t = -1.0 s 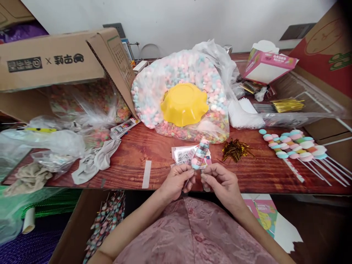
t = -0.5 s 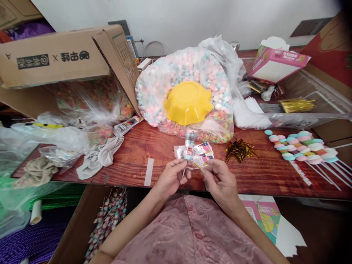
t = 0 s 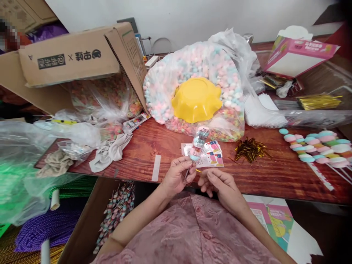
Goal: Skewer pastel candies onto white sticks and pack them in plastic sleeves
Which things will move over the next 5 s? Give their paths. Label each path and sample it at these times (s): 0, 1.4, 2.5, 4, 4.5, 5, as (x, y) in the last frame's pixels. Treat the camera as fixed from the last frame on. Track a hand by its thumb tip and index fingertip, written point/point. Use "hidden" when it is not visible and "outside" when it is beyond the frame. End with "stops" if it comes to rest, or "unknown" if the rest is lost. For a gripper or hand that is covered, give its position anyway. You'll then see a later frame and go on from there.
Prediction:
sleeved pastel candy skewer: (198, 145) (213, 153) (231, 173) (213, 146) (194, 160) hidden
gold twist tie: (198, 172) (200, 166) (208, 176) hidden hidden hidden
left hand: (194, 163)/(190, 168) (201, 165)/(198, 174) (210, 179)/(206, 186) (211, 139)/(207, 121) (193, 164)/(196, 164) (132, 194)/(135, 192)
right hand: (207, 173)/(202, 178) (204, 173)/(205, 173) (211, 177)/(213, 184) (214, 149)/(215, 156) (197, 158)/(203, 162) (198, 171)/(192, 175)

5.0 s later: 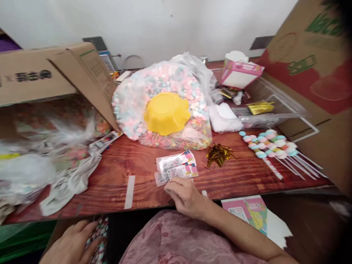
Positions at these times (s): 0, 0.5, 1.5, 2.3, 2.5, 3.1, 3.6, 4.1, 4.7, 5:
pastel candy skewer: hidden (263, 152) (222, 158) (198, 173) (195, 175) (194, 173) (191, 176) (189, 178) (185, 180) (188, 180)
printed clear plastic sleeve: (173, 175) (177, 171) (167, 166) (166, 170) (166, 170) (164, 173) (159, 175) (159, 178) (165, 178) (159, 184)
left hand: (100, 230)/(106, 226) (181, 173)/(184, 173) (174, 172)/(175, 176) (178, 173)/(175, 175) (177, 173)/(176, 177) (171, 175)/(173, 182) (172, 178)/(173, 177) (177, 182)/(175, 181) (182, 186)/(178, 181) (185, 196)/(179, 182)
right hand: (172, 188)/(165, 193) (272, 156)/(271, 154) (234, 172)/(234, 170) (222, 175)/(216, 176) (223, 174)/(216, 176) (217, 174)/(212, 176) (213, 176)/(207, 179) (217, 178)/(207, 178) (209, 185)/(205, 188) (213, 175)/(210, 182)

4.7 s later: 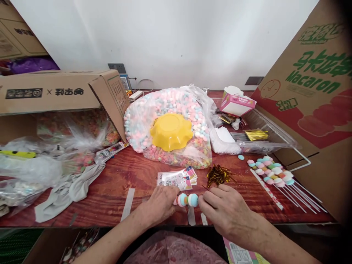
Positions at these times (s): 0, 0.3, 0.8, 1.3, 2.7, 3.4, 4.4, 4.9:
pastel candy skewer: (184, 199) (186, 200) (189, 203) (185, 208) (176, 190) (197, 169) (181, 187) (182, 181)
printed clear plastic sleeve: (164, 196) (159, 201) (154, 204) (156, 212) (146, 176) (151, 177) (151, 200) (148, 199)
left hand: (180, 207)/(176, 201) (182, 219)/(176, 202) (173, 207)/(175, 202) (176, 215)/(178, 203) (155, 171)/(158, 173) (157, 169)/(164, 175) (154, 191)/(165, 196) (157, 206)/(161, 202)
right hand: (207, 206)/(203, 209) (211, 197)/(208, 203) (212, 203)/(206, 206) (209, 208)/(203, 207) (190, 204)/(188, 208) (181, 193)/(179, 190) (175, 208)/(175, 199) (172, 207)/(173, 205)

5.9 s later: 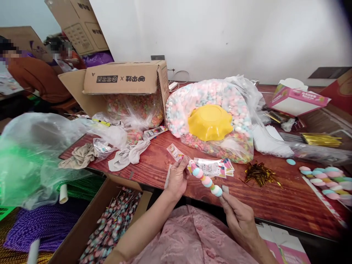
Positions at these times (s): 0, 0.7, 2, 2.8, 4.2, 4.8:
pastel candy skewer: (206, 180) (206, 179) (192, 167) (197, 164) (194, 163) (192, 165)
printed clear plastic sleeve: (180, 157) (184, 163) (184, 147) (186, 143) (181, 148) (182, 149)
left hand: (188, 159)/(187, 161) (195, 167)/(190, 172) (187, 148)/(194, 157) (192, 137)/(191, 144) (186, 144)/(189, 151) (189, 145)/(191, 154)
right hand: (222, 201)/(216, 193) (221, 193)/(218, 203) (204, 182)/(201, 190) (210, 178)/(204, 183) (208, 176)/(208, 182) (205, 177)/(203, 183)

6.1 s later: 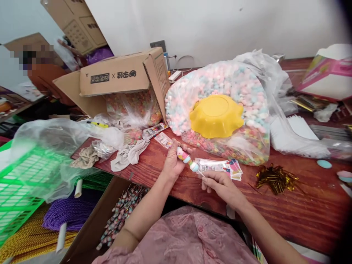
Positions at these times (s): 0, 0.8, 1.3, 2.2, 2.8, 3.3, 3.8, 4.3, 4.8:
pastel candy skewer: (185, 158) (183, 160) (183, 157) (179, 159) (179, 157) (178, 157) (178, 154) (186, 152) (204, 200)
printed clear plastic sleeve: (169, 145) (166, 148) (171, 148) (172, 151) (173, 153) (174, 153) (176, 152) (186, 149) (204, 200)
left hand: (176, 138)/(180, 147) (174, 143)/(179, 154) (177, 146)/(183, 145) (179, 145)/(178, 154) (179, 144)/(181, 153) (184, 148)/(185, 157) (191, 151)/(187, 161) (202, 167)/(192, 174) (195, 198)/(197, 201)
right hand: (200, 177)/(202, 187) (198, 178)/(198, 186) (200, 171)/(197, 173) (192, 174)/(192, 183) (200, 170)/(200, 178) (199, 170)/(193, 170) (200, 170)/(199, 176) (207, 171)/(196, 167) (205, 204)/(196, 184)

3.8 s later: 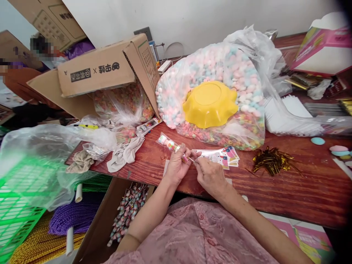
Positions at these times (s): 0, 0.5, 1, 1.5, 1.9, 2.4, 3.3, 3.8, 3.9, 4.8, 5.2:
pastel candy skewer: (173, 147) (182, 144) (204, 190) (216, 193) (233, 202) (223, 192) (231, 164) (211, 155) (218, 156) (231, 170) (221, 158)
printed clear plastic sleeve: (172, 146) (181, 142) (204, 190) (216, 193) (236, 204) (223, 192) (232, 162) (213, 153) (220, 154) (234, 168) (223, 157)
gold twist tie: hidden hidden hidden hidden hidden hidden hidden hidden hidden (219, 187) (217, 176)
left hand: (186, 143)/(183, 154) (199, 158)/(189, 166) (194, 189)/(197, 192) (196, 193)/(204, 198) (207, 196)/(209, 197) (215, 192)/(210, 201) (224, 178)/(222, 185) (206, 168)/(202, 174) (211, 170)/(207, 175) (216, 187)/(212, 195) (208, 173)/(203, 184)
right hand: (197, 162)/(197, 167) (204, 162)/(193, 158) (204, 194)/(194, 176) (218, 202)/(210, 183) (222, 192)/(218, 186) (225, 192)/(220, 186) (261, 178)/(258, 183) (269, 181)/(265, 181) (255, 176)/(253, 178) (218, 192)/(218, 189) (223, 184)/(215, 178)

